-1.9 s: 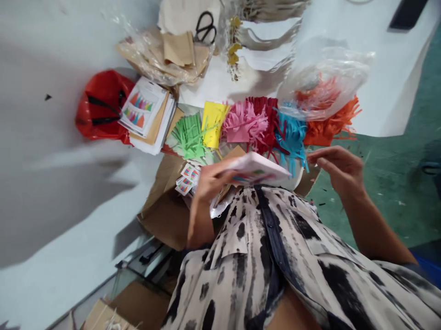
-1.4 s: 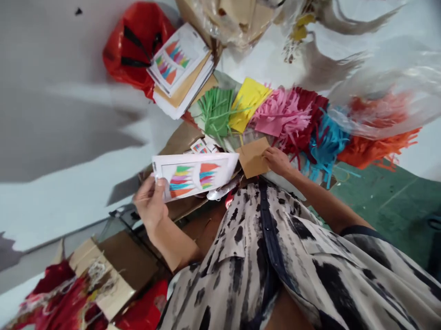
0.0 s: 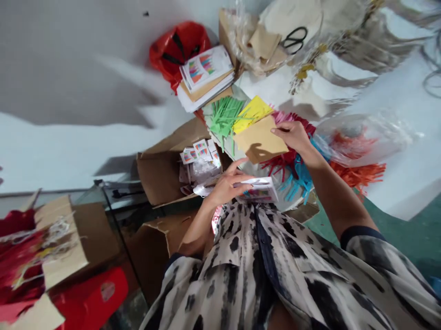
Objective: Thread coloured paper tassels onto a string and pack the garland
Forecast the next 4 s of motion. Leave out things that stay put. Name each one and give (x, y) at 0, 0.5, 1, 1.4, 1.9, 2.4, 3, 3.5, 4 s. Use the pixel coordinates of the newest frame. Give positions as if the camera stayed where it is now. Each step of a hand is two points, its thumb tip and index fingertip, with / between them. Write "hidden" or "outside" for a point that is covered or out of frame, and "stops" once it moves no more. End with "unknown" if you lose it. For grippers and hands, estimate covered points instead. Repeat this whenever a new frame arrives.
white packet with colourful tassel garland picture: (256, 190) (267, 169) (269, 181) (271, 187) (275, 192) (269, 179) (270, 173) stops
brown cardboard sheet: (260, 139) (275, 133) (275, 144) (275, 148) (275, 149) (261, 141) (264, 145) (269, 147) (266, 148)
left hand: (252, 188)/(257, 178) (247, 148)/(248, 140) (244, 161)/(243, 152) (243, 165)/(243, 156) (247, 164)/(248, 156) (269, 166)/(267, 156) (272, 167)/(270, 157) (271, 171)/(273, 158) (270, 172)/(272, 161)
right hand: (270, 131)/(274, 133) (288, 124)/(276, 115) (288, 124)/(273, 126) (286, 133)/(273, 128) (289, 134)/(279, 134) (266, 136)/(257, 135) (268, 141)/(261, 139) (276, 140)/(265, 140) (273, 147)/(261, 142)

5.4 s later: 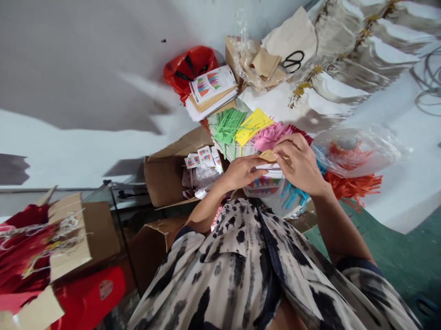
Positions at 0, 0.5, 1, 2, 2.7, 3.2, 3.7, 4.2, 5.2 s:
white packet with colourful tassel garland picture: (265, 182) (275, 183) (276, 181) (278, 182) (281, 185) (281, 191) (281, 190) (279, 189) (285, 191)
brown cardboard sheet: (269, 156) (281, 150) (288, 149) (289, 147) (296, 152) (297, 168) (299, 167) (303, 169) (303, 169)
left hand: (269, 171)/(271, 164) (281, 166)/(286, 165) (277, 167)/(280, 166) (285, 170)/(289, 166) (285, 175)/(290, 173) (282, 179)/(290, 177) (287, 183)/(294, 174) (288, 183)/(292, 179) (289, 192)/(301, 184)
right hand: (277, 155)/(272, 154) (289, 160)/(284, 158) (302, 158)/(299, 159) (288, 173)/(290, 163) (294, 180)/(305, 169) (291, 184)/(299, 177) (296, 186)/(296, 180) (293, 189)/(288, 182) (297, 194)/(299, 190)

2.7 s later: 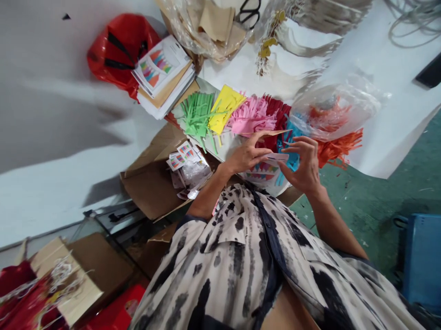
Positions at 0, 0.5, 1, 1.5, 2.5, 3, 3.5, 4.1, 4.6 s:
white packet with colourful tassel garland picture: (266, 171) (268, 176) (268, 175) (266, 174) (272, 174) (274, 177) stops
brown cardboard sheet: (272, 134) (276, 150) (278, 149) (282, 150) stops
left hand: (268, 158)/(273, 154) (266, 163)/(274, 158) (272, 165)/(277, 153) (273, 166)/(277, 159) (276, 174)/(286, 162) (278, 169)/(275, 169) (282, 171)/(283, 170) (275, 174)/(285, 172) (276, 176)/(287, 172)
right hand: (278, 162)/(286, 148) (275, 167)/(282, 158) (281, 167)/(280, 162) (279, 170)/(272, 165) (284, 174)/(285, 171) (285, 179)/(291, 174) (286, 180)/(288, 177) (288, 183)/(291, 184) (285, 184)/(284, 183)

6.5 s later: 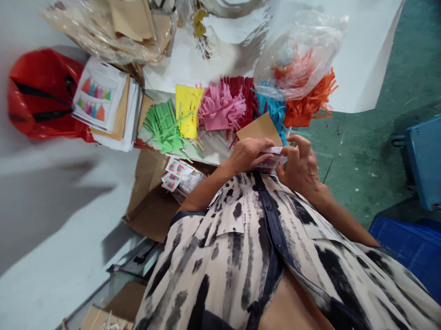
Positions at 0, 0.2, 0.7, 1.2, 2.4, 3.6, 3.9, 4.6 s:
white packet with colourful tassel garland picture: (270, 159) (272, 160) (267, 159) (265, 158) (266, 158) (266, 155) (264, 154) (261, 159)
left hand: (272, 155)/(272, 146) (272, 155)/(274, 148) (270, 153)/(272, 150) (273, 150)/(269, 148) (274, 153)/(272, 146) (263, 153)/(268, 120) (255, 147)/(254, 140) (250, 156)/(247, 148)
right hand: (279, 162)/(278, 152) (285, 162)/(290, 150) (274, 164)/(277, 161) (272, 156)/(274, 155) (271, 151)/(277, 143) (282, 152)/(281, 139) (282, 148)/(281, 142) (277, 152)/(274, 146)

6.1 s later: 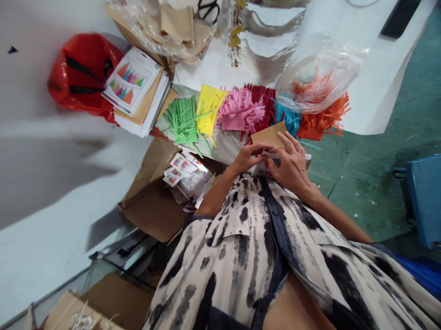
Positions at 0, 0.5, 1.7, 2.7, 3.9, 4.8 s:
white packet with colourful tassel garland picture: (270, 162) (274, 164) (251, 242) (244, 232) (245, 227) (223, 226)
left hand: (270, 160)/(273, 147) (268, 158)/(268, 153) (243, 255)/(225, 230) (245, 261)/(238, 250) (230, 268)/(218, 249) (240, 243)/(238, 225)
right hand: (269, 158)/(266, 150) (282, 159)/(282, 157) unknown

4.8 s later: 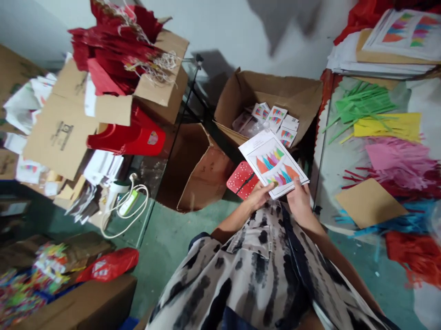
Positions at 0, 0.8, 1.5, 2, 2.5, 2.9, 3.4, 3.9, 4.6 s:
white packet with colourful tassel garland picture: (273, 164) (193, 168) hidden hidden hidden hidden hidden hidden hidden
brown cardboard sheet: (371, 203) (371, 203) (371, 203) (371, 203) (373, 203) (417, 189) outside outside outside
left hand: (273, 183)/(275, 179) (203, 164)/(209, 163) (277, 185)/(272, 184) (312, 189)/(301, 188) (348, 194)/(346, 187) (402, 177)/(392, 172) outside unknown
right hand: (297, 176)/(296, 172) (283, 193)/(284, 190) (347, 216)/(340, 217) unknown

